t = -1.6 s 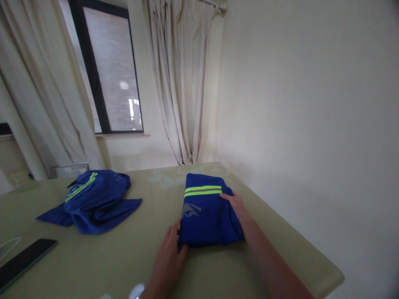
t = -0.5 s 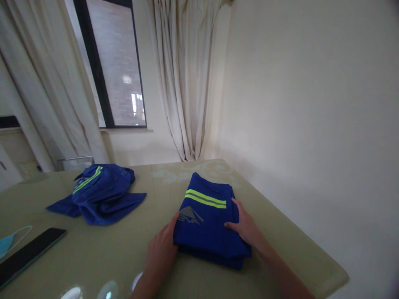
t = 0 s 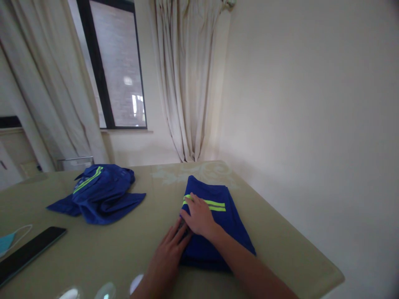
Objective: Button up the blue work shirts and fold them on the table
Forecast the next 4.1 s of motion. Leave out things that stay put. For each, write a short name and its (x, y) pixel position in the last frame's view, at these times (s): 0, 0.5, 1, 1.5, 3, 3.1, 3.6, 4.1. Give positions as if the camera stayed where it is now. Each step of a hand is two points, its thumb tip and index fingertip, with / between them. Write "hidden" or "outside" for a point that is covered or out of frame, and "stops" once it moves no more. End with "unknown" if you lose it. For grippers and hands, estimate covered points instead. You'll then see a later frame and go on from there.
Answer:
blue work shirt with neon stripes: (214, 219) (210, 215) (212, 215) (224, 177) stops
blue work shirt with neon stripes: (103, 194) (103, 194) (103, 194) (113, 200) (160, 246) (162, 245) (184, 224) (155, 231)
left hand: (171, 251)/(194, 230) (198, 276)/(212, 268) (131, 216)/(124, 205) (153, 231)/(159, 234) unknown
right hand: (183, 211)/(185, 198) (182, 192)/(184, 185) (191, 246)/(191, 219) (213, 189)/(212, 181) (193, 208)/(191, 201) (189, 214)/(184, 209) (214, 194)/(211, 189) (200, 203)/(198, 198)

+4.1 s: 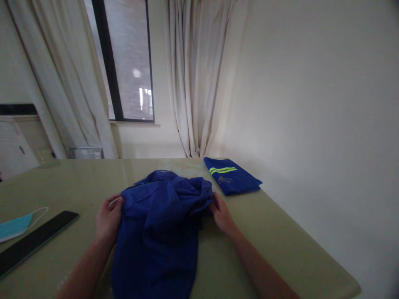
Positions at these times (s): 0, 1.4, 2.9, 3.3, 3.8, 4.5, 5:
blue work shirt with neon stripes: (163, 224) (165, 226) (176, 227) (193, 230) (200, 229) (188, 232) (187, 231)
left hand: (125, 198)/(124, 195) (164, 218)/(167, 207) (179, 225)/(183, 226) (140, 215)/(144, 209) (169, 215)/(167, 198) (132, 207)/(127, 200) (113, 201)/(115, 194)
right hand: (207, 200)/(205, 195) outside (226, 166)/(226, 161) (229, 186)/(230, 179) (174, 230)/(170, 208) (177, 226)/(181, 209) (177, 230)/(179, 214)

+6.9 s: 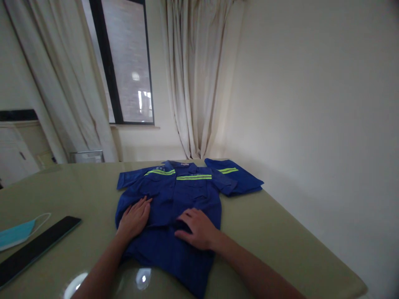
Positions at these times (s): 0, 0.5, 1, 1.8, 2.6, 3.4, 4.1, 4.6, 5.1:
blue work shirt with neon stripes: (172, 211) (174, 203) (175, 204) stops
left hand: (148, 207)/(151, 200) (160, 225)/(163, 208) (179, 242)/(181, 232) (177, 228)/(182, 225) (177, 228)/(179, 230) (179, 230)/(181, 231) (180, 226)/(175, 227) (178, 234)/(171, 229) (175, 240)/(173, 233)
right hand: (178, 224)/(177, 214) (191, 202)/(190, 197) (194, 214)/(188, 215) (195, 208)/(194, 209) (184, 230)/(182, 229) (185, 229)/(182, 230) (185, 230)/(182, 231) (179, 236)/(182, 235) (179, 240)/(181, 234)

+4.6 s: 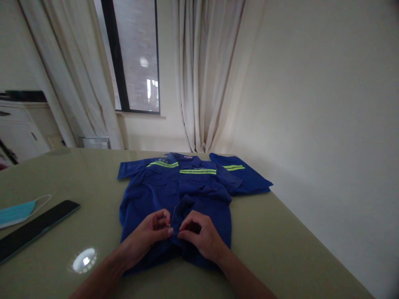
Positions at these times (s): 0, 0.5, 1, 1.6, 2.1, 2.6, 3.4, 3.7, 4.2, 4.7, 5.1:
blue work shirt with neon stripes: (176, 201) (176, 201) (177, 203) (176, 203) (176, 203) (178, 206) (180, 214) stops
left hand: (174, 231)/(168, 224) (172, 237)/(170, 229) (173, 237)/(175, 226) (172, 236)/(173, 235) unknown
right hand: (176, 233)/(180, 232) (176, 237)/(178, 231) (185, 240)/(176, 230) (198, 238)/(190, 209) (209, 237)/(199, 206) (190, 231)/(189, 223) (182, 225)/(184, 218) (182, 227)/(185, 206) (183, 225)/(184, 208) (180, 228)/(182, 218) (184, 227)/(183, 220)

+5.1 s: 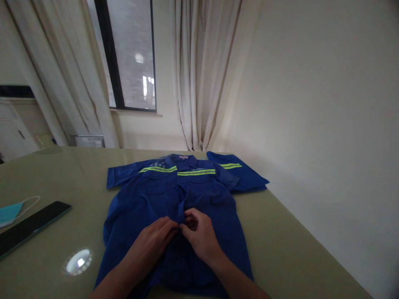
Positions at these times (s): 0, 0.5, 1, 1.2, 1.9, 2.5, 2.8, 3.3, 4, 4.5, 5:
blue work shirt with neon stripes: (177, 214) (177, 214) (177, 214) (177, 214) (177, 215) (177, 216) (177, 216) (173, 224) stops
left hand: (175, 231)/(179, 233) (174, 229)/(177, 232) (174, 229)/(178, 231) (174, 228)/(178, 230) (177, 225)/(176, 222) (171, 229)/(177, 226) (173, 222)/(179, 223) (157, 229)/(164, 216) (167, 211)/(171, 214) (170, 213)/(169, 215) (169, 214)/(173, 215)
right hand: (181, 226)/(180, 219) (179, 227)/(181, 218) (178, 225)/(180, 223) (179, 222)/(180, 220) (179, 230)/(174, 221) (176, 222)/(179, 220) (178, 214)/(178, 219) (169, 226)/(177, 236) (168, 223)/(177, 208) (180, 208)/(181, 199) (177, 216)/(173, 203)

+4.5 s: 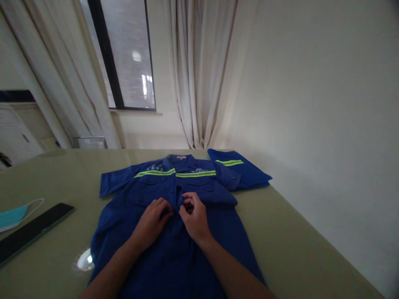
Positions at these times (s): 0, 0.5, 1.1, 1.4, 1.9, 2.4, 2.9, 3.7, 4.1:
blue work shirt with neon stripes: (174, 223) (175, 223) (175, 223) (175, 224) (175, 226) (173, 232) (175, 228) (176, 231) (176, 232)
left hand: (171, 212)/(171, 214) (171, 213)/(175, 214) (174, 207)/(177, 204) (173, 211)/(176, 208) (172, 205)/(174, 207) (168, 221)/(175, 209) (176, 201)/(176, 203) stops
right hand: (181, 207)/(182, 197) (178, 215)/(174, 202) (179, 210)/(175, 205) (178, 209)/(179, 205) (179, 203)/(180, 203) (178, 200)/(183, 198) (183, 197)/(180, 194) (180, 199)/(181, 198) (182, 194)/(184, 199)

